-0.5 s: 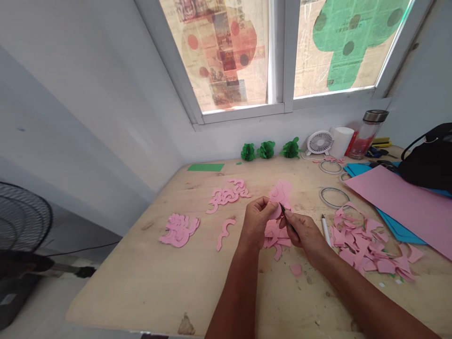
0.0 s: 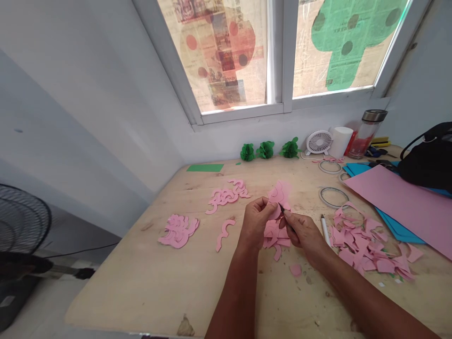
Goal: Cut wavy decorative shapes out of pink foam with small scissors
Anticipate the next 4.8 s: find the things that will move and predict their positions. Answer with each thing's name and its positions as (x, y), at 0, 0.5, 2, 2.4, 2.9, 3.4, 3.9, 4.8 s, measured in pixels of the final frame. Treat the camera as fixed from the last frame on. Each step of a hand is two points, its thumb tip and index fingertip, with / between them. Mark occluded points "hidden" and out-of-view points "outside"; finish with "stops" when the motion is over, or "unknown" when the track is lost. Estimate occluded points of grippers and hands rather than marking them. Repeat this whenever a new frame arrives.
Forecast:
small black snip scissors: (284, 212) (284, 212) (294, 217) (295, 219) (297, 222) (297, 223) stops
pink foam piece with traced wavy outline: (278, 198) (277, 198) (281, 203) (281, 206) (284, 207) (285, 203) (287, 203) (289, 203)
left hand: (280, 204)/(276, 212) (277, 203)/(275, 211) (284, 204)/(280, 212) (281, 203)/(275, 211) (285, 204)/(281, 213) (288, 205)/(283, 215) stops
right hand: (285, 212)/(282, 229) (284, 213)/(282, 229) (292, 207)/(299, 229) (291, 207)/(298, 227) (292, 207)/(293, 224) (292, 208)/(295, 227) (294, 209)/(300, 229) (292, 211)/(298, 233)

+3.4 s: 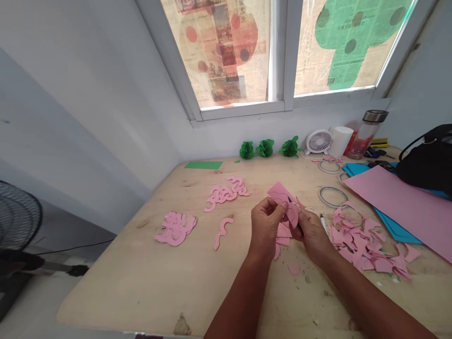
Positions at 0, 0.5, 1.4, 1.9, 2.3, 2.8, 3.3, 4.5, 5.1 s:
small black snip scissors: (297, 222) (298, 224) (298, 225) (298, 226) (298, 226) (297, 225) (297, 226) (290, 209) (289, 208)

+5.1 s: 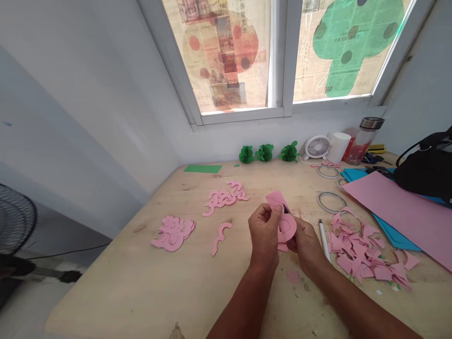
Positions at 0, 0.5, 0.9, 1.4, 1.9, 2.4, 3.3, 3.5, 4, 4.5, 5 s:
pink foam piece with traced wavy outline: (282, 216) (280, 216) (280, 216) (277, 215) (279, 215) (279, 216) (275, 219) (274, 219) (274, 220) (276, 223) (282, 225)
right hand: (287, 216)/(292, 235) (286, 215)/(291, 234) (286, 215)/(294, 236) (285, 216)/(287, 235) (286, 216)/(291, 237) (286, 216)/(290, 235) (284, 216)/(283, 234) (283, 215)/(282, 234) (284, 216)/(283, 235) (283, 216)/(291, 236) (286, 216)/(289, 234)

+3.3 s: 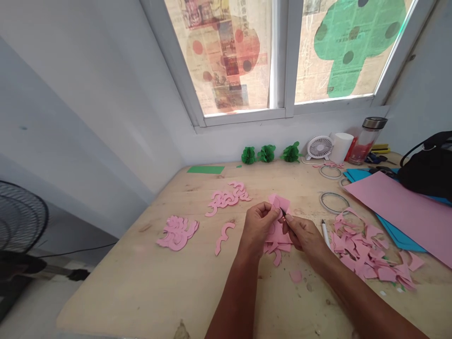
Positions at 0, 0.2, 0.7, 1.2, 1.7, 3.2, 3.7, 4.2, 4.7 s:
pink foam piece with traced wavy outline: (278, 218) (276, 219) (277, 219) (278, 222) (284, 224) stops

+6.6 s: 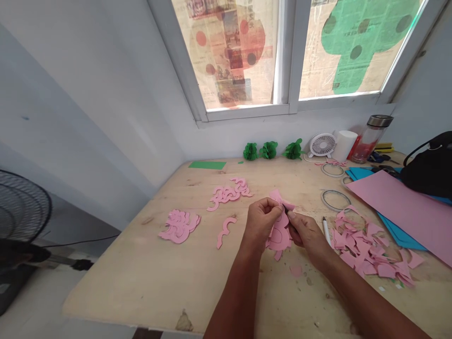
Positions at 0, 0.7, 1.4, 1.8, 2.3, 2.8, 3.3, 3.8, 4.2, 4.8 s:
small black snip scissors: (288, 217) (288, 217) (287, 217) (286, 216) (287, 214) (291, 211) (317, 206) (306, 214) (293, 219) (297, 218)
pink foam piece with traced wavy outline: (280, 228) (278, 228) (276, 227) (274, 229) (276, 229) (272, 211) (286, 203) (279, 200) (276, 198) (280, 200)
left hand: (287, 208)/(283, 213) (286, 208)/(281, 215) (284, 207)/(282, 213) (282, 210)/(281, 216) (285, 210)/(283, 215) (261, 194)/(259, 196) (276, 199)/(272, 201) (279, 199)/(274, 203) (275, 198)/(272, 202) (284, 199)/(280, 204)
right hand: (289, 213)/(294, 233) (289, 213)/(292, 234) (288, 213)/(286, 231) (287, 214)/(286, 232) (288, 213)/(290, 232) (288, 215)/(285, 222) (301, 205)/(304, 209) (306, 203)/(297, 215) (294, 210)/(285, 222) (297, 208)/(290, 221)

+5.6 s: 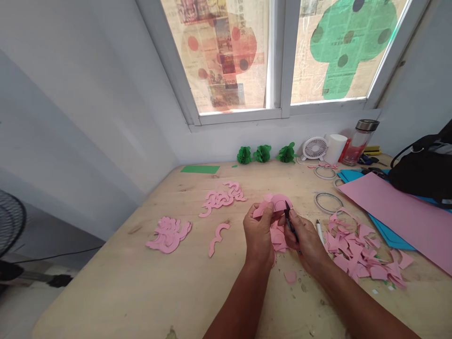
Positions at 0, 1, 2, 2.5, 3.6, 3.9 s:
small black snip scissors: (290, 221) (289, 220) (283, 218) (284, 215) (281, 217) (281, 217)
left hand: (276, 204)/(273, 207) (275, 204)/(272, 208) (264, 201)/(265, 207) (276, 206)/(273, 213) stops
right hand: (290, 212)/(282, 224) (288, 212)/(282, 226) (284, 215)/(279, 230) (285, 214)/(280, 229) (283, 216)/(277, 232) (283, 215)/(277, 232)

